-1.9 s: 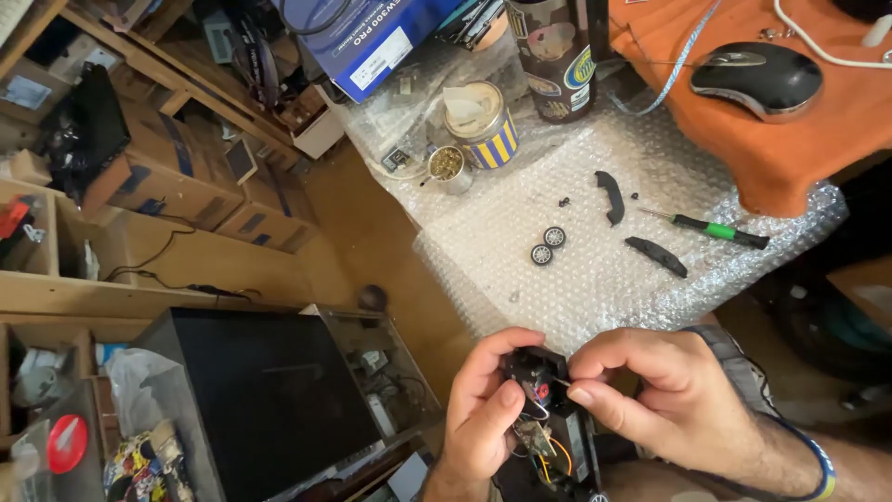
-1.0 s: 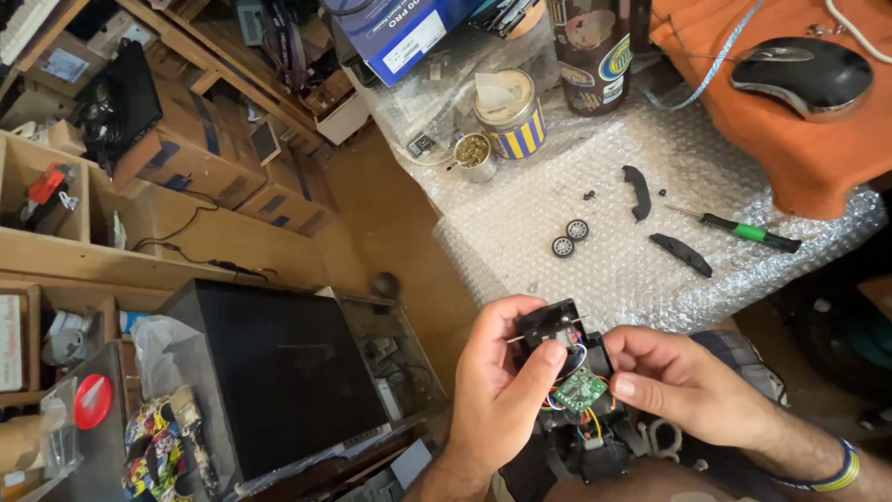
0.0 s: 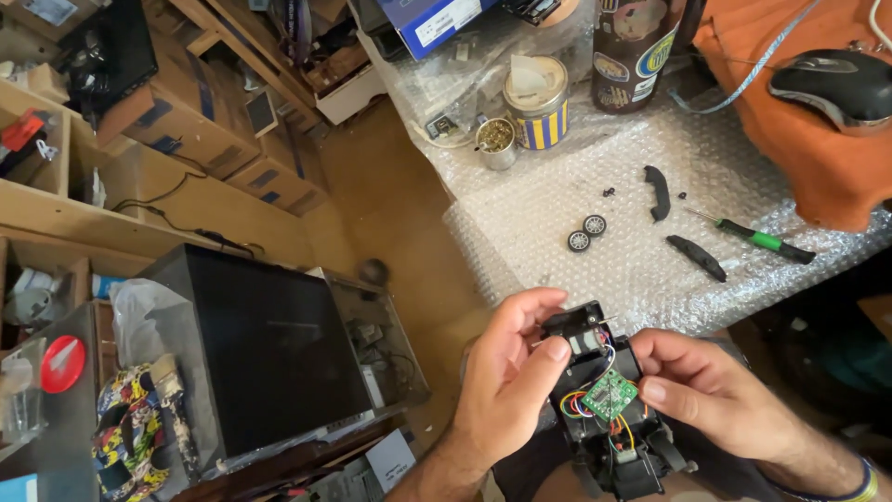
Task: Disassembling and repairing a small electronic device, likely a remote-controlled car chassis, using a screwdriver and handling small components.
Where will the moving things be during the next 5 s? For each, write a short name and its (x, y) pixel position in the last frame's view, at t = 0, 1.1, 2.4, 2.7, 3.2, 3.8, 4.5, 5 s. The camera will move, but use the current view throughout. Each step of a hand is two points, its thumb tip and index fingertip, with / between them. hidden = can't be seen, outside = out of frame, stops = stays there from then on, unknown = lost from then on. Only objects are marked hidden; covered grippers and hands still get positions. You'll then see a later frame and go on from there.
black toy car chassis with green circuit board: (609, 399) (609, 394) (603, 386) (598, 397) (602, 396) (610, 378) (601, 378) (593, 368)
left hand: (562, 341)/(561, 297) (580, 351)/(577, 317) (586, 371)/(574, 307) (576, 369)/(575, 325) (587, 365)/(581, 331) (619, 378)/(606, 328) (591, 329)/(589, 303) (578, 312)/(576, 292)
right hand: (644, 388)/(639, 392) (642, 385)/(622, 380) (643, 383)/(626, 373) (638, 397)/(621, 384) (639, 393)/(622, 382) (639, 380)/(610, 359) (639, 367)/(625, 374) (629, 359)/(618, 360)

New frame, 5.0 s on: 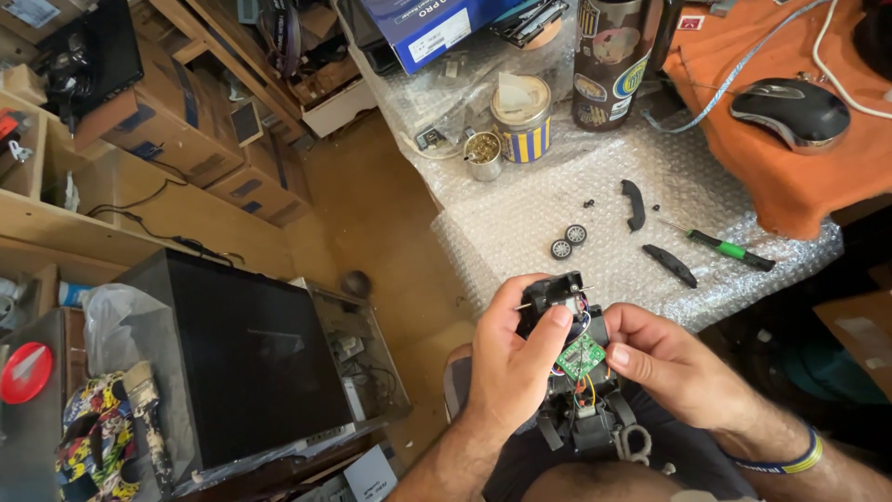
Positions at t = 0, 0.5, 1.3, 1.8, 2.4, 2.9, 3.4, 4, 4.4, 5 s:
black toy car chassis with green circuit board: (578, 363) (572, 349) (555, 326) (554, 329) (554, 327) (562, 332) (565, 321) (557, 310) (560, 302) (563, 303)
left hand: (564, 308)/(562, 290) (553, 292)/(552, 277) (523, 271)/(524, 258) (523, 274)/(521, 260) (520, 271)/(522, 257) (529, 272)/(531, 257) (531, 259)/(535, 250) (523, 243)/(537, 250) (522, 237)/(533, 246) (526, 243)/(529, 237)
right hand: (611, 354)/(600, 357) (604, 335)/(588, 343) (628, 377)/(602, 353) (627, 376)/(600, 347) (633, 372)/(599, 344) (641, 333)/(601, 321) (633, 339)/(591, 333) (643, 333)/(592, 317) stops

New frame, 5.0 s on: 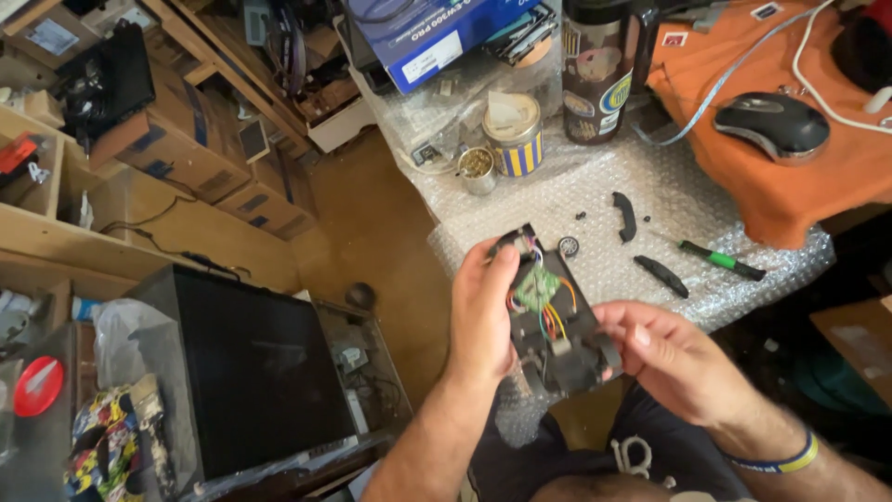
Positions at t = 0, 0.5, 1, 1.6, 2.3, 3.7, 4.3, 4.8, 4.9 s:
black toy car chassis with green circuit board: (551, 310) (540, 340) (555, 339) (519, 307) (521, 306) (560, 343) (566, 352) (553, 326) (552, 323)
left hand: (513, 251)/(518, 245) (528, 312)/(526, 290) (543, 310)/(539, 298) (478, 279)/(482, 270) (472, 264)/(480, 255) (531, 299)/(533, 294) (551, 309)/(544, 289) (534, 298)/(527, 279) (527, 297)/(522, 279)
right hand: (630, 334)/(581, 317) (667, 327)/(662, 293) (683, 328)/(681, 298) (605, 344)/(601, 317) (535, 373)/(542, 331) (588, 432)/(601, 440) (608, 400)/(601, 405) (717, 360)/(713, 338) (749, 324)/(755, 300)

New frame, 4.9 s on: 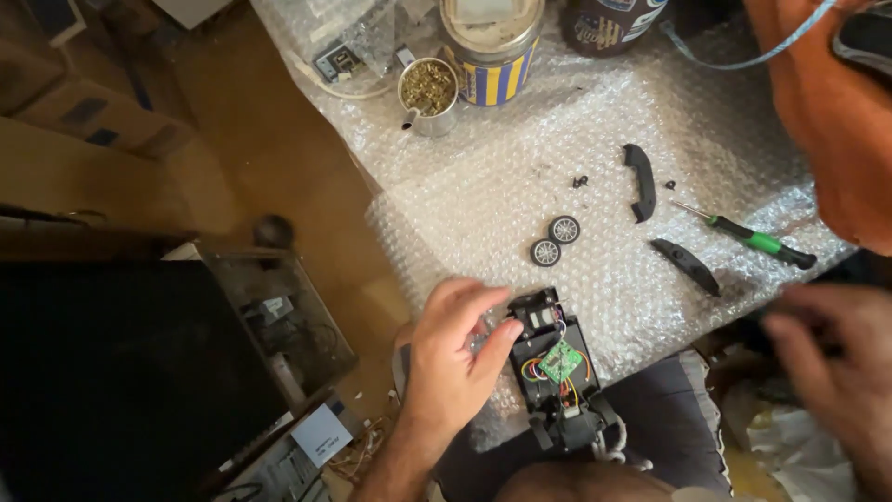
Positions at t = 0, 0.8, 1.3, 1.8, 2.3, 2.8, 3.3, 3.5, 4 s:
black toy car chassis with green circuit board: (556, 368) (553, 361) (549, 366) (546, 369) (545, 372) (549, 372) (546, 378) (548, 378) (546, 391)
green and black screwdriver: (754, 240) (681, 290) (615, 336) (572, 343) (564, 347) (538, 351) hidden hidden hidden
left hand: (516, 322)/(507, 296) (516, 326)/(511, 308) (498, 365)/(514, 311) (496, 351)/(523, 319) (496, 355)/(522, 322) (511, 360)/(523, 317) (508, 351)/(521, 316) (509, 350)/(520, 318) (504, 351)/(514, 328)

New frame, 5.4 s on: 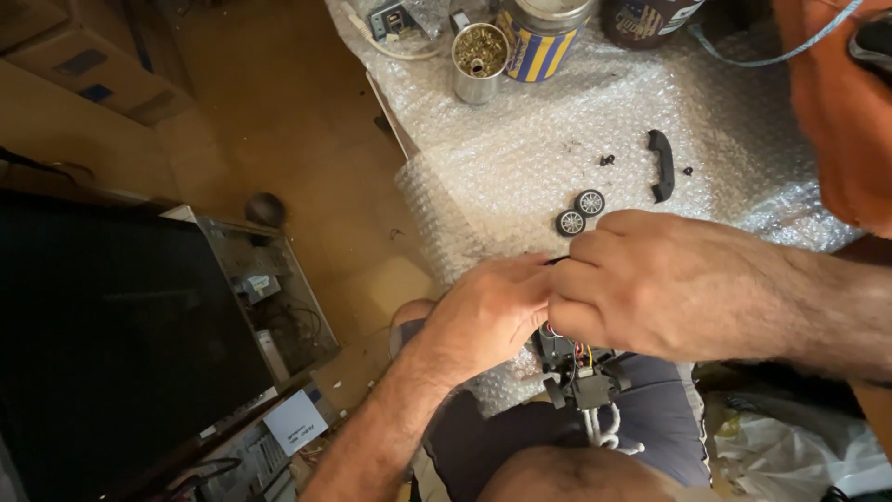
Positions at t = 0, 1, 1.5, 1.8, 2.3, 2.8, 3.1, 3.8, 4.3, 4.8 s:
left hand: (569, 300)/(563, 298) (544, 314)/(571, 282) (537, 322)/(568, 296) (533, 320)/(560, 296) (530, 322)/(557, 287) (532, 319)/(557, 286) (530, 324)/(556, 284) (532, 300)/(555, 281) (540, 295)/(559, 292) (548, 297)/(549, 302)
right hand: (566, 295)/(598, 305) (601, 310)/(557, 312) (566, 325)/(585, 324) (570, 294)/(619, 296) (598, 292)/(612, 307) (584, 313)/(597, 321) (604, 302)/(611, 308) (577, 336)/(606, 307) (617, 306)/(598, 304) (635, 323)/(611, 318)

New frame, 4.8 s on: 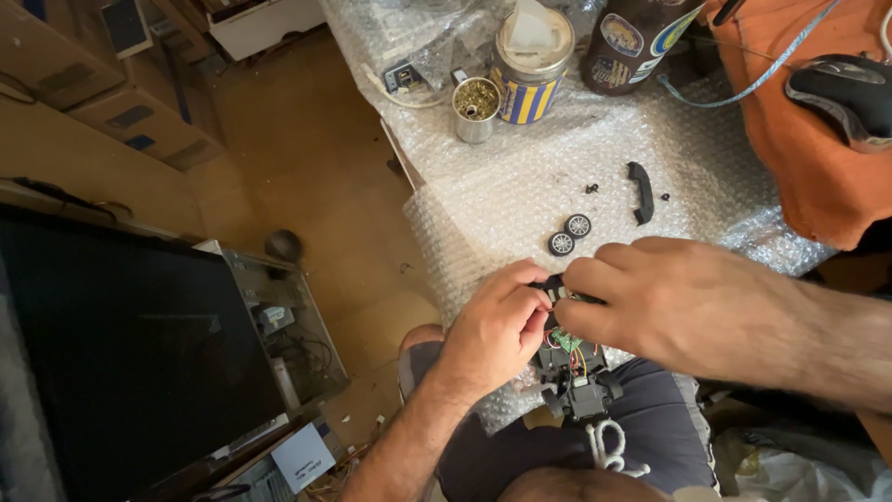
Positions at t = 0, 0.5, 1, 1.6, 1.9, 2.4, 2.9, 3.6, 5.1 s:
green and black screwdriver: (585, 297) (671, 270) (673, 268) (655, 263) (625, 260) (613, 264) (583, 263) stops
left hand: (539, 307)/(540, 310) (539, 289)/(534, 288) (533, 257)/(532, 253) (551, 288)/(538, 278) (567, 303)/(553, 275) (565, 300)/(555, 275) (566, 306)/(554, 282) (568, 300)/(555, 277) (564, 305)/(554, 287)
right hand: (614, 323)/(591, 318) (674, 282)/(675, 254) (688, 298)/(677, 257) (680, 284)/(665, 249) (639, 277)/(637, 253) (626, 278)/(624, 253) (582, 291)/(619, 269) (617, 252)/(618, 263) (601, 263)/(631, 278)

